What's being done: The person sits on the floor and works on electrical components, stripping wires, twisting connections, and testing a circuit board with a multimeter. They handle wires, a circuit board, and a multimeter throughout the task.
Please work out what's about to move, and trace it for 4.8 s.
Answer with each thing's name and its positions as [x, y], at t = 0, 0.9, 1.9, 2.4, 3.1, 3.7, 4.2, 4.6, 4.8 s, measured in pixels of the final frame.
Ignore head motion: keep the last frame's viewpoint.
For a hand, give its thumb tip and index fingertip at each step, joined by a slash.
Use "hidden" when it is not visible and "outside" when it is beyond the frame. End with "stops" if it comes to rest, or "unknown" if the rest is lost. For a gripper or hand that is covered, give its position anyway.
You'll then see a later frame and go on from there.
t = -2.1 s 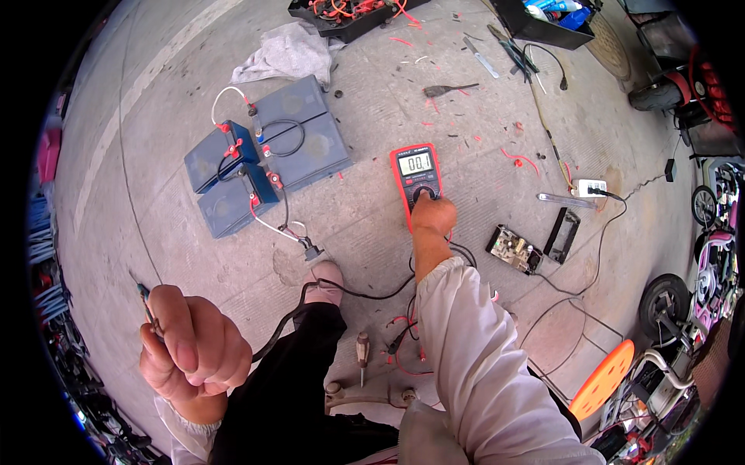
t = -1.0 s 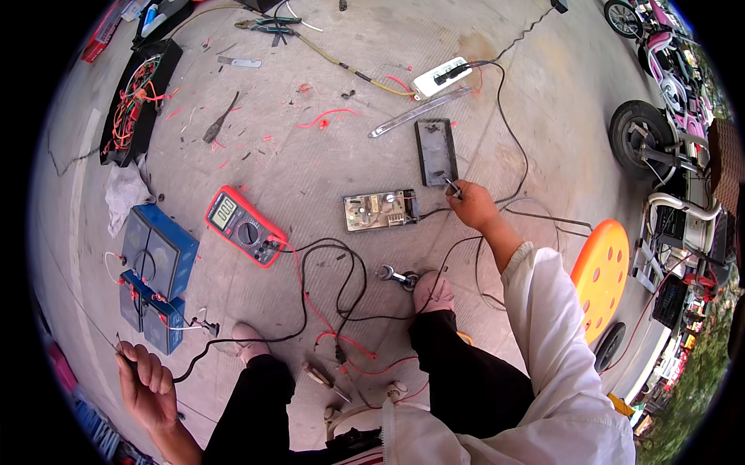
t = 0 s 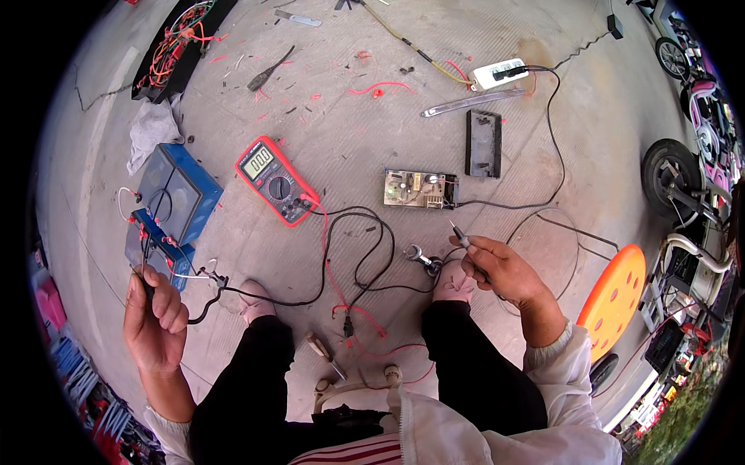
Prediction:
black cable with stripped ends: [285, 303] [243, 346] [226, 344] [247, 340] [248, 332] stops
multimeter probe with black lead: [464, 241] [370, 346] [354, 376] [298, 346] [343, 263] [344, 214] [340, 209] stops
multimeter probe with red lead: hidden [352, 357] [351, 346] [370, 288] [380, 232] [388, 205] [383, 203] stops
left hand: [133, 277]/[150, 279] [127, 355]/[145, 356] [120, 347]/[135, 348] [125, 338]/[140, 338] [129, 321]/[148, 324] [132, 316]/[151, 319] stops
right hand: [472, 254]/[453, 244] [403, 335]/[396, 330] [362, 368]/[359, 365] [381, 274]/[367, 261] [381, 219]/[374, 218] [392, 184]/[393, 178] stops

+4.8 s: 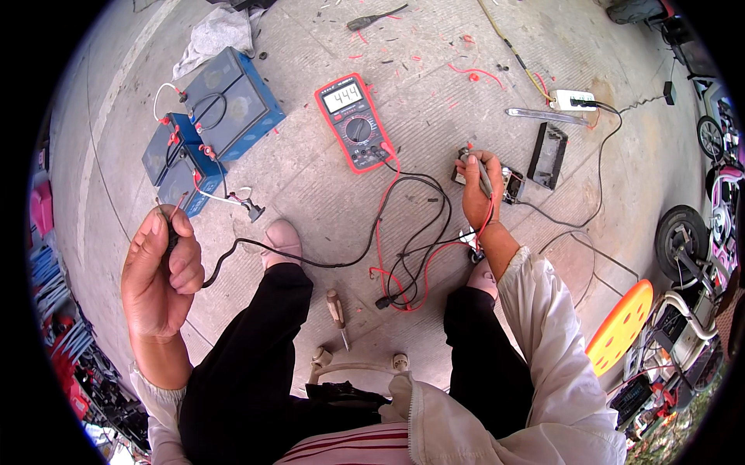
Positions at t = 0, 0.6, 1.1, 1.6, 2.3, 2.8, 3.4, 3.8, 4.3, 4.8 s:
black cable with stripped ends: [311, 263] [311, 263] [312, 263] [311, 263] [311, 262] [311, 262] [344, 270] [378, 275] [374, 233] [372, 205]
multimeter probe with black lead: [466, 160] [467, 161] [466, 160] [462, 160] [464, 160] [465, 159] [394, 287] stops
multimeter probe with red lead: [483, 173] [485, 174] [482, 175] [477, 173] [479, 173] [480, 173] [397, 276] [402, 281] stops
left hand: [152, 213]/[180, 225] [154, 213]/[180, 223] [154, 214]/[183, 224] [155, 214]/[182, 225] [155, 213]/[183, 225] [156, 214]/[182, 224] [200, 217]/[228, 233] [229, 215]/[249, 238] [224, 164]/[241, 189] [228, 145]/[244, 170]
right hand: [471, 158]/[470, 157] [473, 159]/[472, 156] [471, 163]/[472, 157] [466, 162]/[469, 158] [466, 161]/[469, 161] [467, 161]/[469, 157] [404, 297]/[389, 286] [510, 190]/[512, 178] [576, 106]/[577, 97] [577, 108]/[579, 102]

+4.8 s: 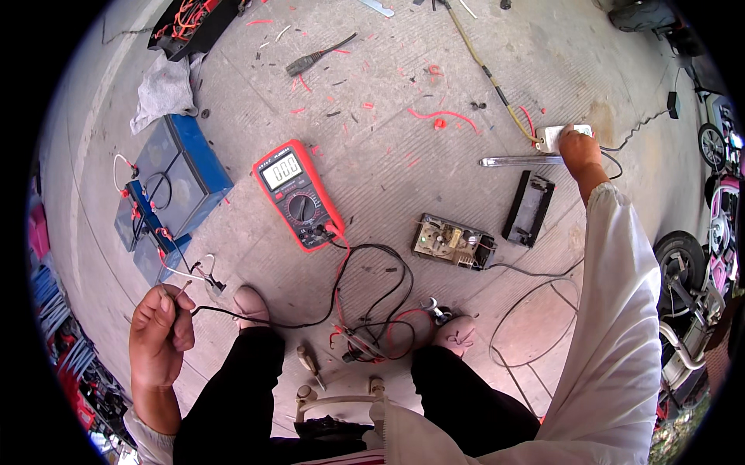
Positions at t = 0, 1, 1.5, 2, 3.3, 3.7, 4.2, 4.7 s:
black cable with stripped ends: [305, 325] [306, 325] [306, 338] [319, 414] [316, 334] [337, 374] [327, 358] [329, 351]
black power plug with cord: [572, 138] [569, 136] [569, 147] [512, 303] stops
left hand: [161, 294]/[184, 306] [165, 309]/[189, 321] [174, 314]/[196, 325] [307, 369]/[326, 337] [411, 304]/[413, 298] [401, 324]/[403, 318] [401, 302]/[400, 299] [395, 244]/[398, 247]
right hand: [570, 142]/[573, 133] [567, 140]/[569, 136] [550, 165]/[566, 141] [464, 329]/[476, 295] [417, 323]/[414, 328] [416, 326]/[414, 315] [426, 283]/[423, 293] [431, 222]/[421, 206]

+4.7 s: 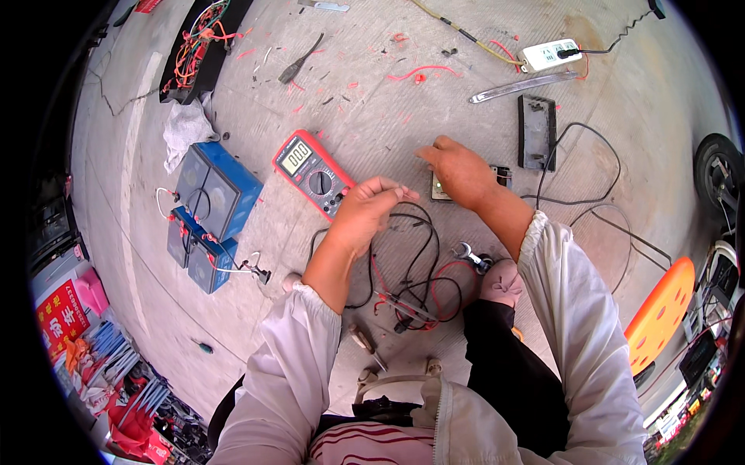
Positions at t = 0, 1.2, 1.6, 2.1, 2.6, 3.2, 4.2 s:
black cable with stripped ends: [359, 305] [311, 239] [312, 238] [312, 238] [309, 237] [318, 241] [323, 241]
left hand: [401, 189]/[406, 192] [401, 189]/[406, 190] [405, 195]/[410, 189] [414, 212]/[418, 214] [412, 194]/[413, 195] [431, 187]/[432, 187] [444, 183]/[445, 182]
right hand: [439, 167]/[425, 155] [417, 212]/[418, 215] [416, 209]/[417, 215] [418, 204]/[421, 202] [436, 165]/[436, 152] [452, 173]/[459, 171] [454, 182]/[452, 175]

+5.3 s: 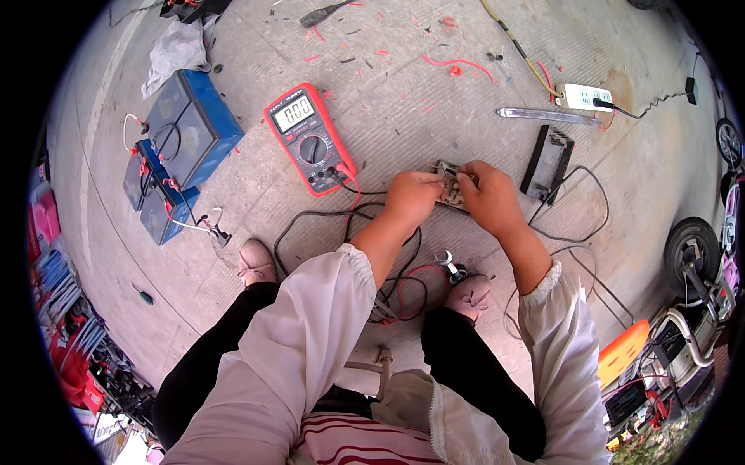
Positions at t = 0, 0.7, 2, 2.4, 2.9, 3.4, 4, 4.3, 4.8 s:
left hand: [439, 185]/[445, 185] [439, 182]/[448, 181] [441, 180]/[449, 178] [441, 178]/[451, 177] [440, 176]/[450, 181] [440, 179]/[443, 177] [432, 178]/[433, 175] stops
right hand: [457, 180]/[461, 176] [444, 179]/[445, 181] [448, 184]/[452, 176] [446, 165]/[447, 177] [451, 177]/[454, 168] [454, 171]/[454, 169] [448, 178]/[446, 173] stops

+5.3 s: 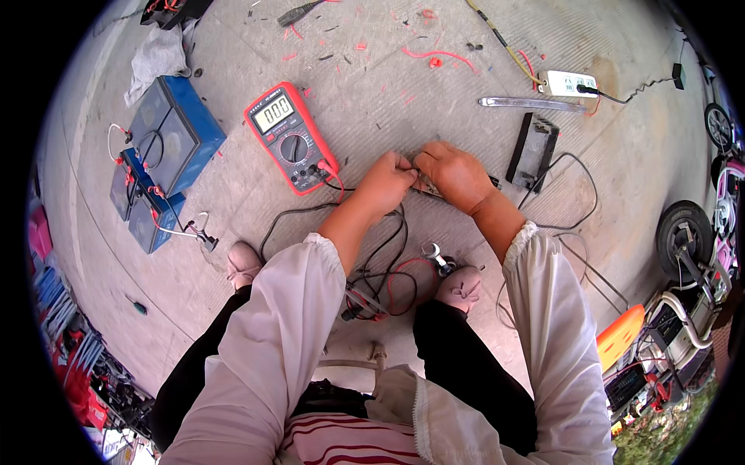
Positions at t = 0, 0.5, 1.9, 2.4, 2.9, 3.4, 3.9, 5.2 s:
left hand: [417, 170]/[415, 169] [415, 170]/[416, 169] [416, 150]/[420, 155] [420, 153]/[426, 156] [425, 156]/[425, 161] [427, 158]/[428, 162] [427, 157]/[426, 158] [427, 152]/[425, 155]
right hand: [427, 175]/[424, 165] [430, 172]/[426, 162] [434, 150]/[439, 145] [446, 154]/[446, 147] [440, 159]/[443, 153] [436, 158]/[440, 150] [447, 155]/[444, 144] [443, 156]/[444, 150]

